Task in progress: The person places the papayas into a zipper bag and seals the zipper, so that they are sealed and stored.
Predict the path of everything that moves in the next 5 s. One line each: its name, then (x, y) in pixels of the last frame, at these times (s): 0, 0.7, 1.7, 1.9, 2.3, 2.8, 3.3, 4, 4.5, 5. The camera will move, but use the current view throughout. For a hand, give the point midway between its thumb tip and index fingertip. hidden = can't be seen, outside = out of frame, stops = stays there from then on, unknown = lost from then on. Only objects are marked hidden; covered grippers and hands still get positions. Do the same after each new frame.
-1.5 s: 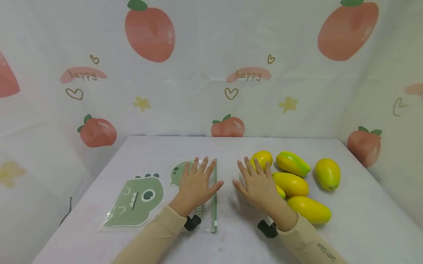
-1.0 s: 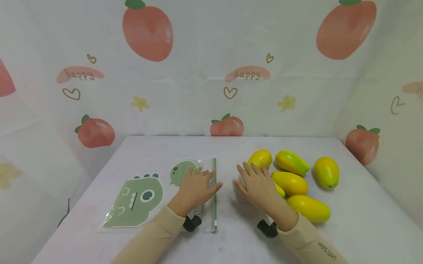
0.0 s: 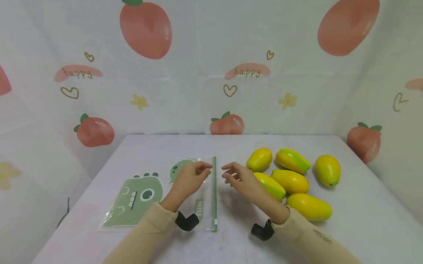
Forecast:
clear zipper bag with green dinosaur print: (161, 193) (161, 193) (163, 193) (163, 193) (163, 192) (164, 190) (171, 189) (178, 189) (189, 185) (182, 189)
left hand: (209, 171) (211, 183) (213, 187) (213, 187) (212, 187) (207, 185) (206, 175) (202, 172) (183, 170) (204, 170)
right hand: (221, 174) (217, 185) (214, 191) (214, 191) (214, 191) (212, 191) (211, 187) (217, 174) (229, 170) (224, 174)

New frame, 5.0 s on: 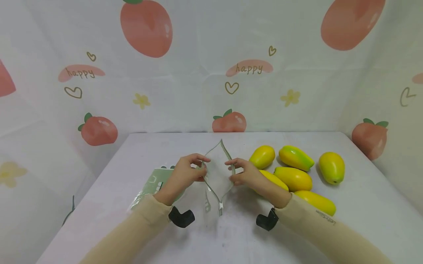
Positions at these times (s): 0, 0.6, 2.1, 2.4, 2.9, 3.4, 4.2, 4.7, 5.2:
left hand: (206, 168) (197, 169) (215, 166) stops
right hand: (226, 172) (228, 168) (224, 165) (224, 164) (228, 160) (246, 143) (292, 141) (314, 161) (316, 183)

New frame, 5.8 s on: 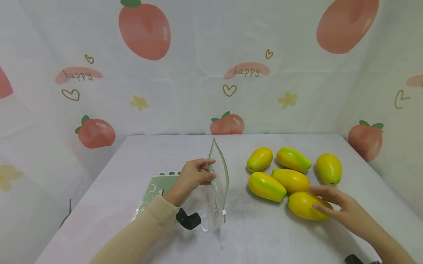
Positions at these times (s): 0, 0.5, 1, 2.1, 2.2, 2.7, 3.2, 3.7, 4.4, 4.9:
yellow papaya: (310, 206) (308, 210) (307, 213) (306, 196) (303, 194) (289, 185) (275, 182) (262, 187) (245, 193) (240, 191)
right hand: (312, 200) (307, 206) (305, 210) (305, 194) (304, 192) (289, 183) (275, 180) (262, 186) (242, 192) (236, 189)

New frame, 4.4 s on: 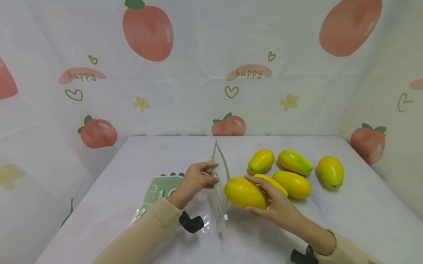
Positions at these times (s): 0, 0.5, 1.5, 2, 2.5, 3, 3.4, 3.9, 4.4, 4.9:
yellow papaya: (247, 194) (241, 192) (239, 187) (239, 185) (235, 183) (234, 184) (233, 183) (230, 184) (228, 183) (217, 186)
left hand: (217, 174) (218, 175) (218, 173) (217, 170) (216, 169) (218, 168) (218, 167) stops
right hand: (244, 194) (237, 191) (237, 187) (238, 184) (237, 182) (237, 182) (236, 180) stops

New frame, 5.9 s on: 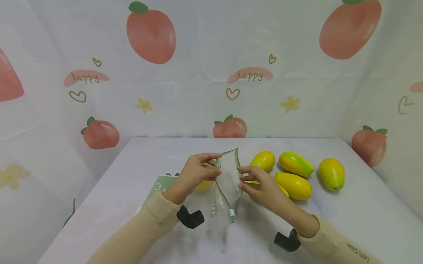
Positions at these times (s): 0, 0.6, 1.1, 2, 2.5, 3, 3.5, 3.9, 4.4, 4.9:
yellow papaya with green stripe: (275, 190) (275, 190) (275, 190) (265, 190) (263, 193) (261, 194) (262, 190) (265, 177) (262, 174) (249, 182)
right hand: (236, 180) (251, 171) (264, 172) (263, 184) (260, 190) (259, 192) (261, 187) (267, 176) (266, 175) (252, 183)

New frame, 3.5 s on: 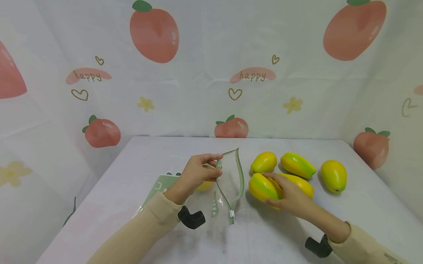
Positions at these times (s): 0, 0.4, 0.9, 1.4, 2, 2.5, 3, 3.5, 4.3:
yellow papaya with green stripe: (266, 191) (271, 178) (268, 175) (254, 183) (242, 190) (240, 190) (237, 190) (231, 191) (229, 185)
right hand: (263, 187) (269, 177) (268, 176) (254, 184) (247, 188) stops

